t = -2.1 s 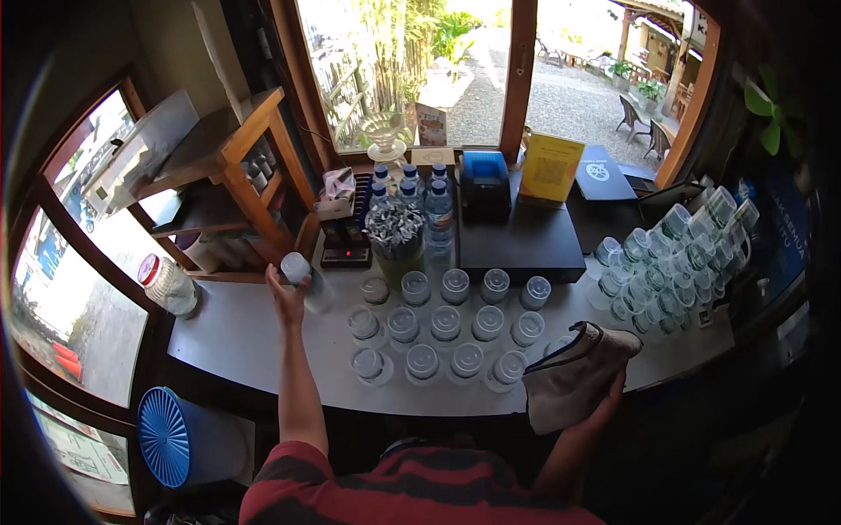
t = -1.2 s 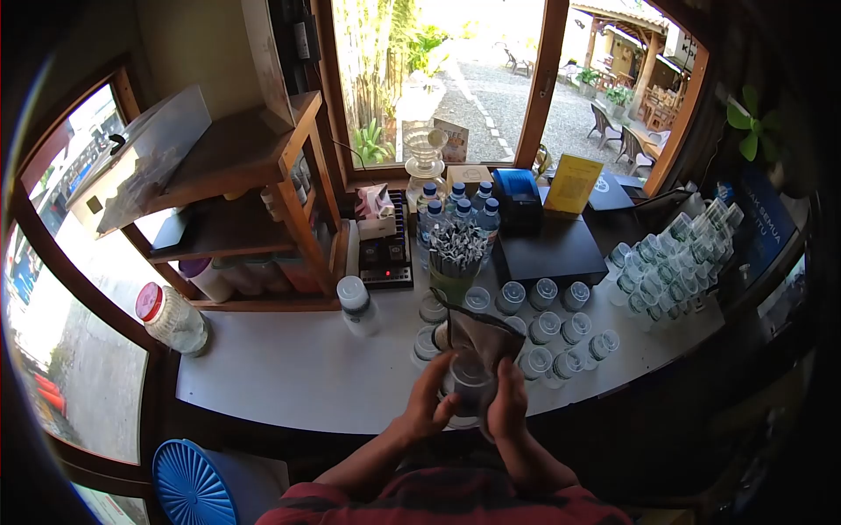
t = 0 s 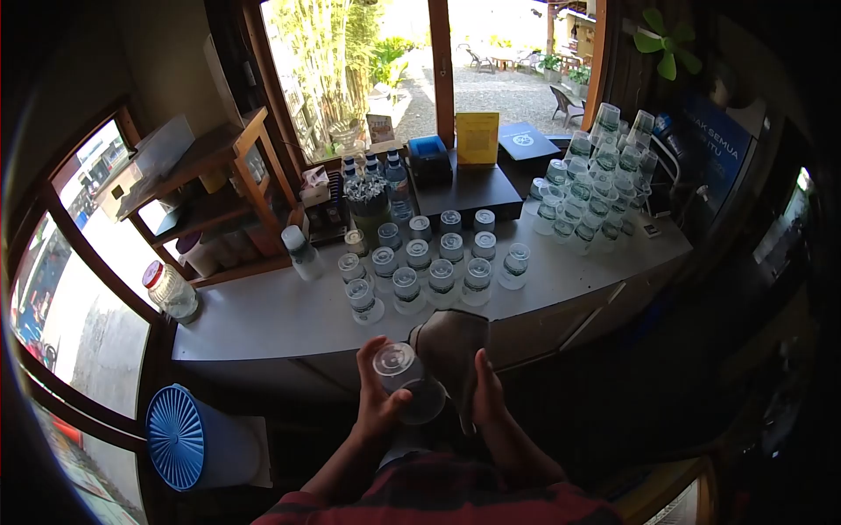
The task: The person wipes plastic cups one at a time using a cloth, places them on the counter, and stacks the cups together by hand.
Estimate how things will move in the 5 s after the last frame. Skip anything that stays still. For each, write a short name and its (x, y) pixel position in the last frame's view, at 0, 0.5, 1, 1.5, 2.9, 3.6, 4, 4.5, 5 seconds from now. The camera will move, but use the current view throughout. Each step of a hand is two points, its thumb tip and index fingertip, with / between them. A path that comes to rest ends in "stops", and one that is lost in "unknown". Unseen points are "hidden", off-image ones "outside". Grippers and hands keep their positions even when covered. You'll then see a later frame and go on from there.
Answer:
grey-brown cloth: (449, 349) (436, 380) (403, 385) (376, 312) (412, 244) (425, 293) (404, 337) (366, 317) (353, 283)
clear plastic cup: (407, 381) (425, 397) (310, 325) (324, 299) stops
clear plastic cup: hidden hidden hidden (288, 237) (392, 276) (423, 343) (396, 305) (323, 278) (296, 284)
left hand: (419, 395)/(394, 342) (416, 389)/(416, 358) (308, 324)/(288, 313) (300, 253)/(272, 241) (395, 292)/(384, 244) (419, 356)/(419, 303) (368, 307)/(362, 273) (294, 297)/(284, 261) (287, 288)/(281, 261)
right hand: (480, 349)/(452, 345) (440, 354)/(399, 376) (420, 349)/(391, 365) (407, 283)/(379, 283) (406, 275)/(406, 259) (431, 291)/(416, 303) (393, 310)/(376, 310) (343, 297)/(343, 289) (366, 251)/(356, 249)

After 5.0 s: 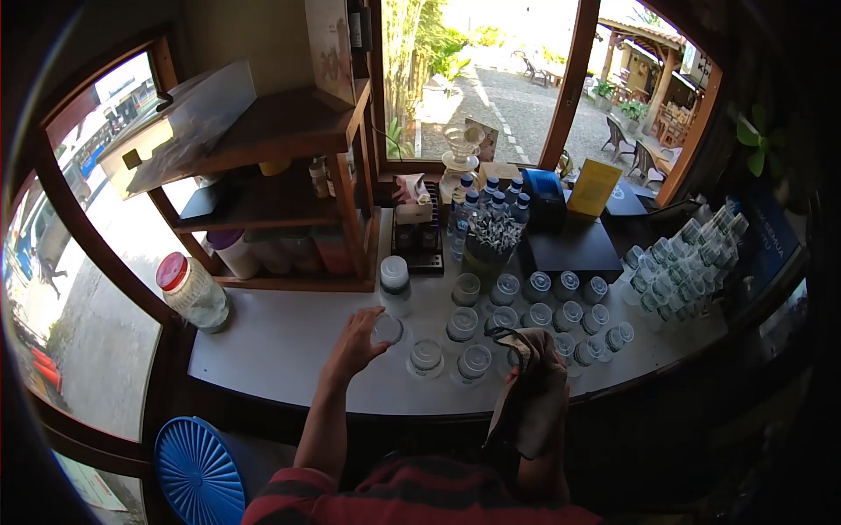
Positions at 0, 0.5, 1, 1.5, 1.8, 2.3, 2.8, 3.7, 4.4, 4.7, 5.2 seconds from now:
grey-brown cloth: (528, 387) (542, 393) (547, 380) (538, 339) (575, 347) (589, 373) (582, 418) (500, 415) (514, 436) (515, 416) (495, 381)
clear plastic cup: (385, 329) (430, 304) stops
clear plastic cup: (394, 277) (394, 272) (389, 246) (518, 376) (552, 393) (562, 401) (551, 418) (343, 356) (400, 327) stops
clear plastic cup: hidden hidden hidden hidden hidden hidden hidden (388, 279) (381, 256) (372, 263) (461, 378)
left hand: (387, 344)/(382, 308) (404, 280)/(390, 253) (394, 249)/(368, 214) (528, 398)/(523, 342) (579, 415)/(571, 362) (599, 410)/(587, 376) (590, 425)/(583, 400) (350, 367)/(330, 340) (391, 261)/(379, 234) (383, 279)/(356, 234) (459, 402)/(465, 352)
right hand: (550, 351)/(533, 343) (577, 367)/(555, 355) (598, 365)/(573, 335) (561, 356)/(548, 340) (610, 358)/(574, 355) (601, 395)/(580, 385) (594, 406)/(561, 405) (532, 385)/(502, 374) (539, 433)/(534, 397) (553, 427)/(528, 387) (456, 417)/(476, 391)

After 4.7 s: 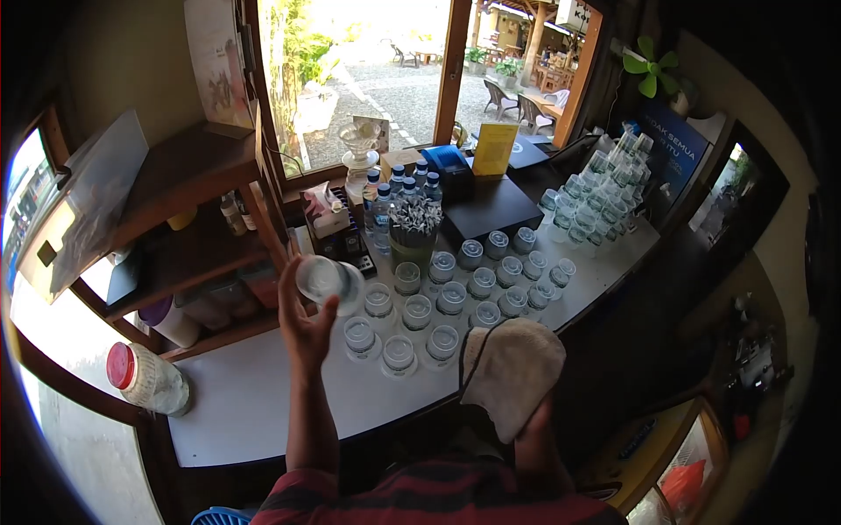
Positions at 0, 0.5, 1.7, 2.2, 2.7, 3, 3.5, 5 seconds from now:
grey-brown cloth: (510, 373) (479, 350) (392, 370) (364, 445) (392, 426) (417, 386) (437, 382) (534, 337)
clear plastic cup: (328, 282) (454, 359) (360, 392) (343, 400) (287, 342) (285, 350) hidden (301, 343)
clear plastic cup: hidden hidden hidden hidden hidden (324, 283) (324, 283) (524, 384)
left hand: (338, 295)/(295, 259) (460, 381)/(440, 334) (374, 406)/(351, 359) (307, 393)/(319, 355) (297, 352)/(270, 329) (297, 359)/(281, 336) (327, 312)/(309, 277) (559, 394)/(525, 357)
right hand: (549, 367)/(509, 343) (459, 396)/(466, 366) (395, 406)/(376, 388) (359, 411)/(356, 406) (415, 387)/(387, 386) (450, 362)/(418, 358) (474, 359)/(438, 349) (529, 386)/(526, 368)

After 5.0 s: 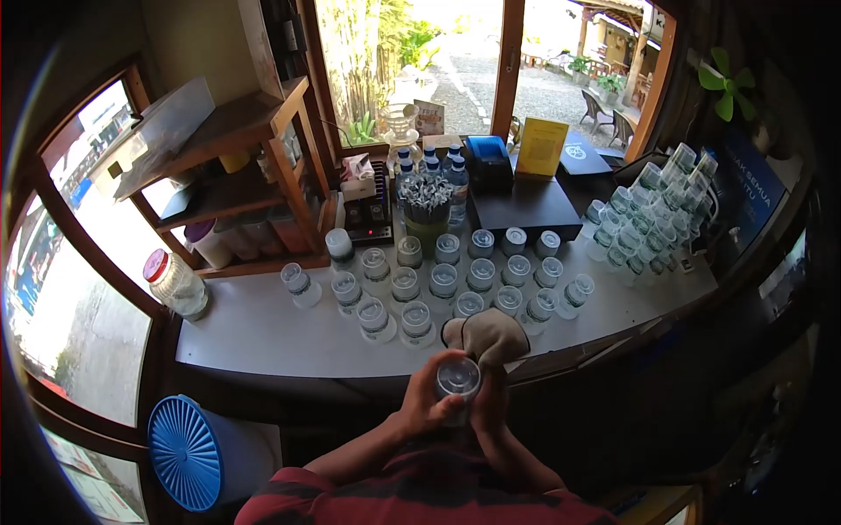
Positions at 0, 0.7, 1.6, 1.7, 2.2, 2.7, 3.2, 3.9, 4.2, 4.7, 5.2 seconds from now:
grey-brown cloth: (489, 339) (423, 328) (433, 316) (424, 308) (334, 299) (340, 355) (341, 436) (346, 362) (364, 355) (403, 337) (384, 289)
clear plastic cup: (457, 383) (322, 348) (315, 322) stops
clear plastic cup: (339, 245) (339, 245) (320, 219) (312, 215) (301, 290) (303, 374) (265, 379) (301, 310) stops
clear plastic cup: hidden hidden hidden hidden (341, 244) (341, 244) (341, 244) (341, 244) (339, 241) (312, 212) (362, 314)
left hand: (462, 402)/(457, 351) (331, 350)/(305, 331) (323, 225)/(321, 194) (311, 223)/(307, 188) (286, 298)/(295, 266) (271, 370)/(274, 341) (217, 374)/(231, 368) (274, 283)/(262, 271) (336, 247)/(335, 212) (311, 218)/(313, 182) (361, 329)/(343, 277)
right hand: (464, 388)/(468, 367) (436, 341)/(442, 323) (456, 326)/(464, 311) (434, 323)/(454, 305) (316, 334)/(319, 309) (337, 381)/(327, 379) (314, 420)/(311, 426) (359, 341)/(354, 344) (388, 339)/(380, 337) (437, 323)/(423, 312) (375, 332)/(379, 310)

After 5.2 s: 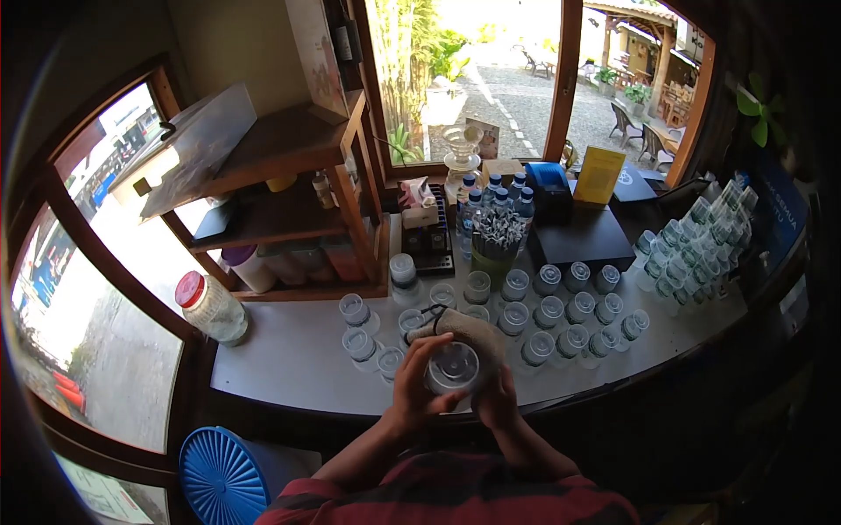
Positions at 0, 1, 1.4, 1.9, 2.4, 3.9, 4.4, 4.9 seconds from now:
grey-brown cloth: (473, 339) (420, 370) (340, 357) (412, 344) (459, 339) (495, 340) (378, 418) (366, 414)
clear plastic cup: (453, 367) (324, 377) (307, 360) (321, 345) (357, 311) (336, 315) stops
clear plastic cup: (402, 272) (402, 272) (402, 272) (402, 272) (402, 272) (484, 390) (367, 434) (322, 378)
left hand: (471, 395)/(445, 336) (329, 387)/(305, 357) (274, 359)/(287, 325) (327, 352)/(306, 330) (349, 316)/(342, 295) (507, 383)/(492, 356) (349, 434)/(342, 418) (323, 371)/(314, 366)
right hand: (464, 383)/(468, 361) (418, 382)/(415, 350) (340, 364)/(334, 361) (449, 339)/(439, 326) (504, 333)/(494, 318) (500, 379)/(484, 356) (400, 443)/(378, 425) (401, 395)/(385, 390)

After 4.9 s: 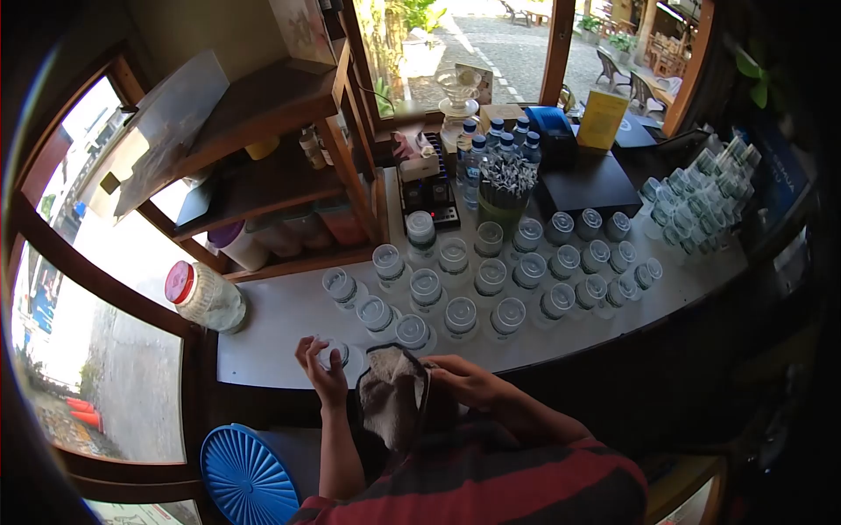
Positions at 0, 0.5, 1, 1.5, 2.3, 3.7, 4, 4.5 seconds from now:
grey-brown cloth: (392, 394) (497, 359) (566, 341) (601, 290) (409, 413) (561, 295) (577, 273) (494, 281)
clear plastic cup: (335, 357) (350, 339) stops
clear plastic cup: (420, 230) (420, 230) (416, 206) (435, 192) (275, 320) (299, 298) stops
clear plastic cup: hidden hidden hidden (423, 231) (423, 231) (419, 215) (428, 197) (468, 298)
left hand: (335, 349)/(324, 345) (349, 274)/(343, 270) (421, 212)/(416, 187) (433, 195)/(425, 161) (270, 318)/(237, 308) (425, 224)/(427, 199) (437, 203)/(424, 168) (493, 311)/(424, 289)
right hand: (428, 368)/(408, 364) (540, 358)/(525, 340) (583, 350)/(599, 331) (645, 303)/(630, 277) (453, 383)/(421, 381) (610, 298)/(589, 278) (623, 277)/(606, 259) (498, 331)/(488, 295)

